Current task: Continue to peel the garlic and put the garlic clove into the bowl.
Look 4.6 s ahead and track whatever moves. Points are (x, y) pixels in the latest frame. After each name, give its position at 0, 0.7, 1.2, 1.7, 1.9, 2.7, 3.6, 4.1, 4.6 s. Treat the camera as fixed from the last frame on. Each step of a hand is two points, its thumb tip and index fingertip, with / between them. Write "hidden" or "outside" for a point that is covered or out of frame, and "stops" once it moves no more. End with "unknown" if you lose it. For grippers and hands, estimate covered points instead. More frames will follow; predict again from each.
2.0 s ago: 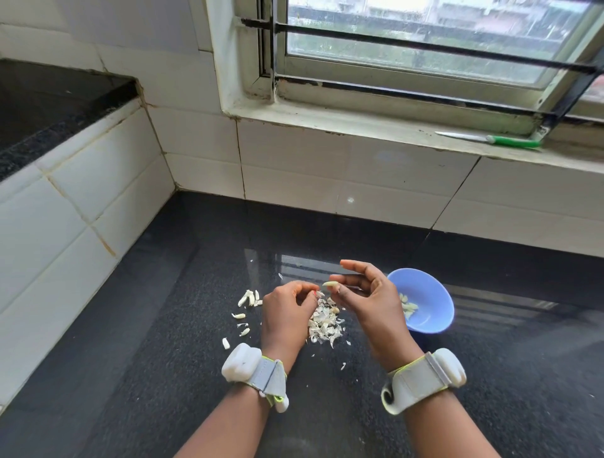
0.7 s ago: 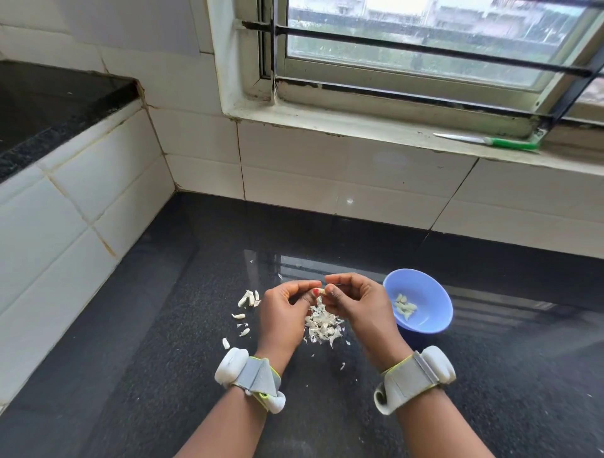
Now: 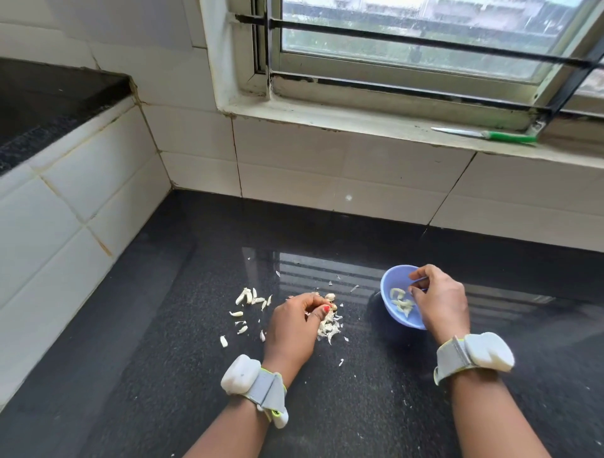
small pale garlic clove: hidden (241, 297) (239, 294) (237, 291) (236, 290) (252, 291) (310, 287) (308, 286) (307, 295)
left hand: (327, 304)/(329, 310) (208, 301)/(215, 291) (212, 298)/(220, 289) (229, 286)/(233, 280) (235, 290)/(237, 286) (247, 284)/(247, 280) (306, 285)/(309, 291) (304, 287)/(307, 289) (304, 296)/(306, 297)
right hand: (413, 289)/(412, 280) (275, 297)/(261, 294) (241, 307)/(242, 308) (237, 292)/(227, 286) (238, 297)/(236, 290) (254, 295)/(256, 294) (314, 282)/(308, 286) (307, 291)/(305, 280) (307, 295)/(306, 296)

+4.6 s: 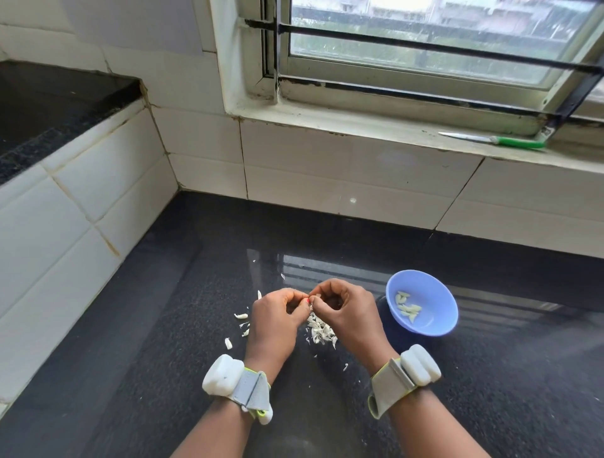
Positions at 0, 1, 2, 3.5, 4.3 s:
left hand: (309, 300)/(312, 301) (309, 307)/(312, 303) (312, 300)/(315, 302) (322, 292)/(324, 294) (322, 289)/(320, 292)
right hand: (312, 299)/(311, 300) (318, 303)/(312, 298) (326, 298)/(322, 298) (323, 293)/(321, 287) (324, 291)/(321, 286)

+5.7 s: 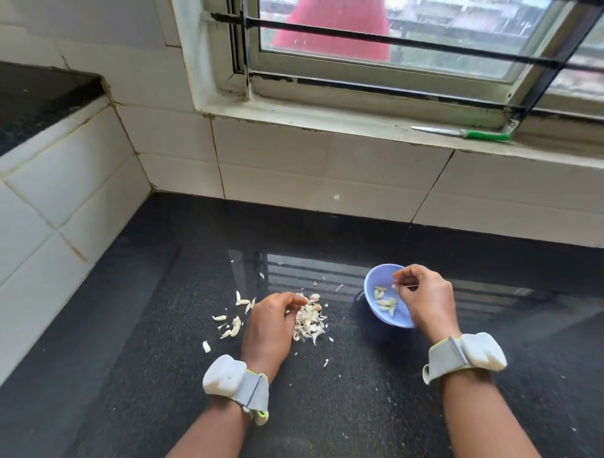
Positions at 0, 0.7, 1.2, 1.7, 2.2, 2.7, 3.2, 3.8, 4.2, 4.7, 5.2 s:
thin pale garlic clove: hidden (250, 300) (261, 304) (279, 297) (281, 296) stops
left hand: (292, 312)/(307, 304) (247, 299)/(251, 296) (258, 298)/(263, 294) (274, 292)/(281, 296) (277, 291)/(282, 293) (280, 294)/(284, 294) (276, 294)/(285, 297) (280, 291)/(286, 299) (282, 297)/(289, 306) (286, 296)/(288, 292) (283, 296)/(286, 293)
right hand: (399, 289)/(393, 280) (285, 314)/(277, 313) (276, 303)/(276, 290) (282, 300)/(294, 286) (286, 297)/(301, 289) (285, 296)/(298, 290) (303, 293)/(301, 289) (286, 297)/(284, 294) (289, 299)/(287, 299) (288, 294)/(289, 297) (306, 300)/(300, 296)

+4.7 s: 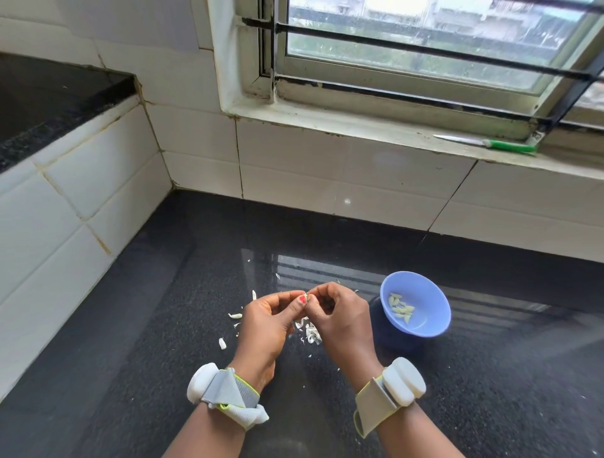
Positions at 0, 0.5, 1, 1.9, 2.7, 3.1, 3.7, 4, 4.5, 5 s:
thin pale garlic clove: (306, 296) (301, 296) (304, 296) hidden (314, 300) (345, 293) hidden hidden hidden hidden
left hand: (304, 298)/(306, 294) (301, 298)/(304, 295) (301, 297)/(309, 295) (301, 296)/(304, 298) (310, 297)/(316, 299) (282, 300)/(295, 310) (263, 307)/(267, 304) (241, 308)/(245, 299) (238, 305)/(243, 298) (226, 306)/(235, 298)
right hand: (306, 296)/(307, 299) (322, 304)/(316, 299) (304, 299)/(304, 296) (307, 297)/(304, 293) (318, 296)/(303, 295) (342, 293)/(335, 284) (314, 285)/(312, 283) (296, 297)/(290, 295) (266, 333)/(262, 329) (288, 321)/(280, 318)

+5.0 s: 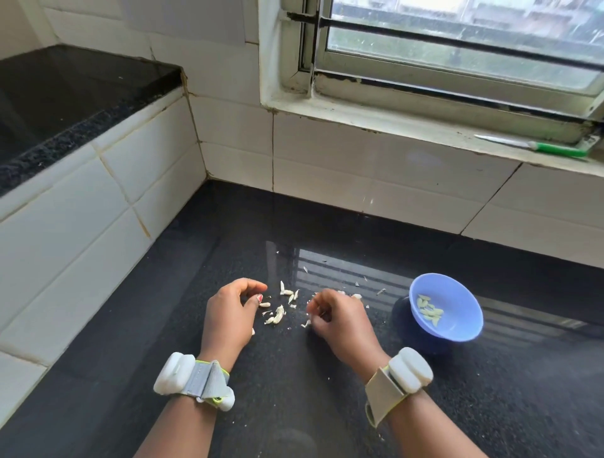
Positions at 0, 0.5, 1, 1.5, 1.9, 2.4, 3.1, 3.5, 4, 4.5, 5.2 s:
plump pale garlic clove: (279, 314) (286, 309) (293, 303) (300, 298) (297, 299) (293, 296) (321, 284) (312, 296) (312, 303) (318, 297) (328, 287)
left hand: (257, 294)/(266, 287) (250, 295)/(260, 289) (301, 302)/(304, 296) (293, 302)/(295, 290) (287, 304)/(293, 293) (284, 299)/(290, 289) (291, 291)/(296, 285) (303, 303)/(305, 302) (312, 306)/(308, 306) (313, 290)/(317, 292) (321, 282)/(331, 287)
right hand: (316, 313)/(308, 309) (271, 312)/(271, 310) (299, 311)/(302, 304) (311, 302)/(304, 288) (310, 306)/(302, 287) (299, 299)/(299, 292) (324, 292)/(322, 275) (312, 301)/(320, 279) (316, 306)/(321, 283) (319, 294)/(325, 282) (334, 288)/(347, 278)

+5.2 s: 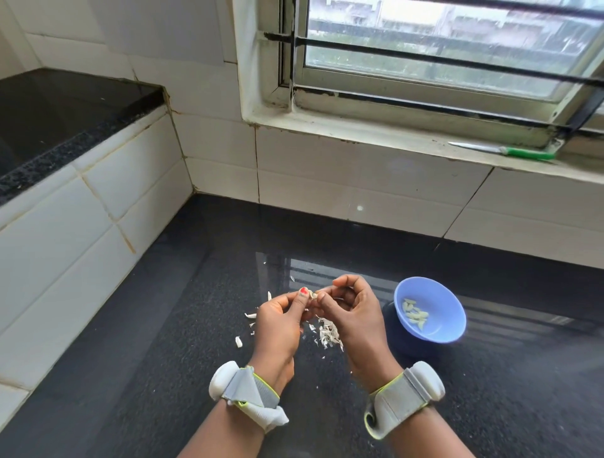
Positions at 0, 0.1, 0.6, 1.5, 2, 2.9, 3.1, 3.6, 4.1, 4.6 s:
plump pale garlic clove: (312, 296) (316, 294) (341, 285) (332, 293) (329, 287) (337, 292) (339, 293) (347, 288) stops
left hand: (305, 291)/(316, 295) (308, 290)/(318, 295) (337, 301)/(339, 307) (328, 290)/(333, 293) (325, 285)/(334, 290) (323, 290)/(332, 289) (334, 295)/(337, 292) (343, 288)/(346, 288) (338, 291)/(339, 291) (328, 286)/(335, 296)
right hand: (318, 296)/(330, 286) (324, 294)/(337, 284) (347, 286)/(362, 283) (336, 292)/(353, 290) (344, 296)/(346, 291) (344, 296)/(341, 286) (346, 296)/(349, 284) (344, 291)/(352, 282) (341, 291)/(351, 286) (349, 289)/(347, 279)

